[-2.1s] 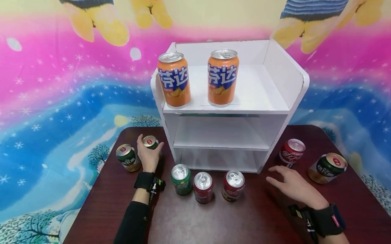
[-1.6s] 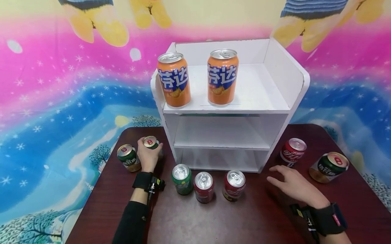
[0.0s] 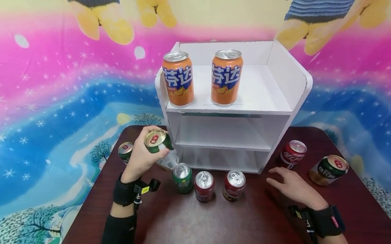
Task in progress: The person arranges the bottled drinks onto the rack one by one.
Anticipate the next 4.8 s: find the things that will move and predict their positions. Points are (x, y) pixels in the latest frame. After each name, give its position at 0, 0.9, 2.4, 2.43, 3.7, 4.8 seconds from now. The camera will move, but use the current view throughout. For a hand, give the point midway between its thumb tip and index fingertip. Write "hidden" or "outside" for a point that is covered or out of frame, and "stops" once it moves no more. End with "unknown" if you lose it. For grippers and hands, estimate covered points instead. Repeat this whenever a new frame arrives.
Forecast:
green and gold kvass can: (161, 148) (233, 127) (282, 82) (282, 83) (279, 76) (278, 75)
left hand: (167, 140) (246, 120) (299, 66) (298, 65) (277, 84) (273, 84)

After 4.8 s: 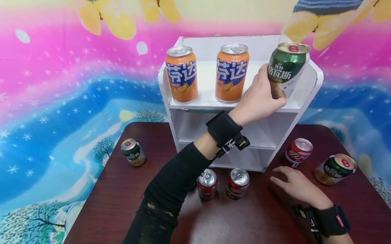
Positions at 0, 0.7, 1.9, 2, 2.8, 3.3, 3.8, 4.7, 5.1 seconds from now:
left hand: (281, 80) (283, 81) (282, 80) (282, 80) (283, 81) (283, 80) (280, 89) (192, 158) (170, 144)
right hand: (274, 177) (274, 177) (275, 176) (275, 176) (274, 176) (275, 176) (277, 176) (310, 162) (314, 152)

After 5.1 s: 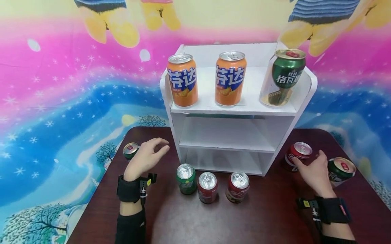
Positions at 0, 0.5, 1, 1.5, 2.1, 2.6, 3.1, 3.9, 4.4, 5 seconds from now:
red Coca-Cola can with blue and white band: (298, 154) (298, 153) (298, 152) (300, 152) (300, 163) (276, 162) (243, 146) (224, 135) (219, 131) (209, 131)
right hand: (312, 155) (302, 149) (301, 149) (300, 148) (300, 159) (275, 161) (240, 146) (222, 131) (220, 123) (207, 124)

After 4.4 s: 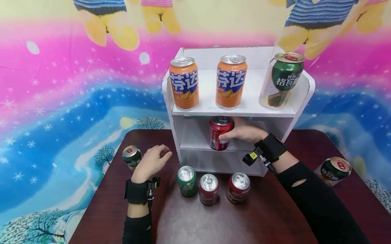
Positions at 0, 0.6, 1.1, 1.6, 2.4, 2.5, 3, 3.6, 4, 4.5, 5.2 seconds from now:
red Coca-Cola can with blue and white band: (220, 133) (210, 133) (202, 132) (196, 132) (194, 131) (194, 131) (194, 131) stops
right hand: (220, 125) (207, 125) (200, 126) (194, 124) (190, 124) (192, 126) (192, 130) (192, 123) (190, 122) (191, 127) (191, 127)

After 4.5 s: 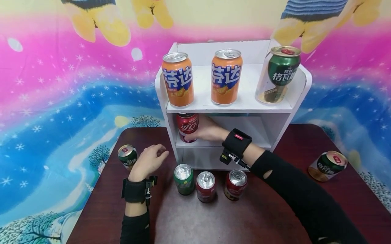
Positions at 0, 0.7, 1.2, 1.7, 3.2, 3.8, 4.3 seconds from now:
right hand: (186, 125) (186, 125) (184, 122) (186, 124) (197, 123) (232, 143) (254, 161)

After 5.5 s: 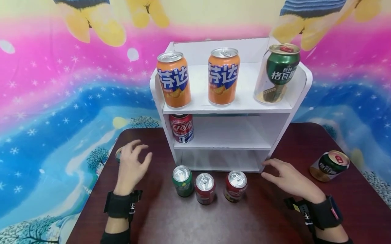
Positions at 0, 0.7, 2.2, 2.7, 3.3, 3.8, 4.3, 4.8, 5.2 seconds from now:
red Coca-Cola can with yellow and black band: (235, 186) (235, 186) (238, 181) (243, 168) (238, 148) (231, 134) (225, 132) (223, 131) (220, 130)
left hand: (150, 151) (134, 150) (142, 152) (147, 154) (151, 157) (153, 157) stops
right hand: (264, 169) (257, 176) (237, 181) (242, 168) (235, 147) (229, 132) (223, 128) (221, 126) (218, 124)

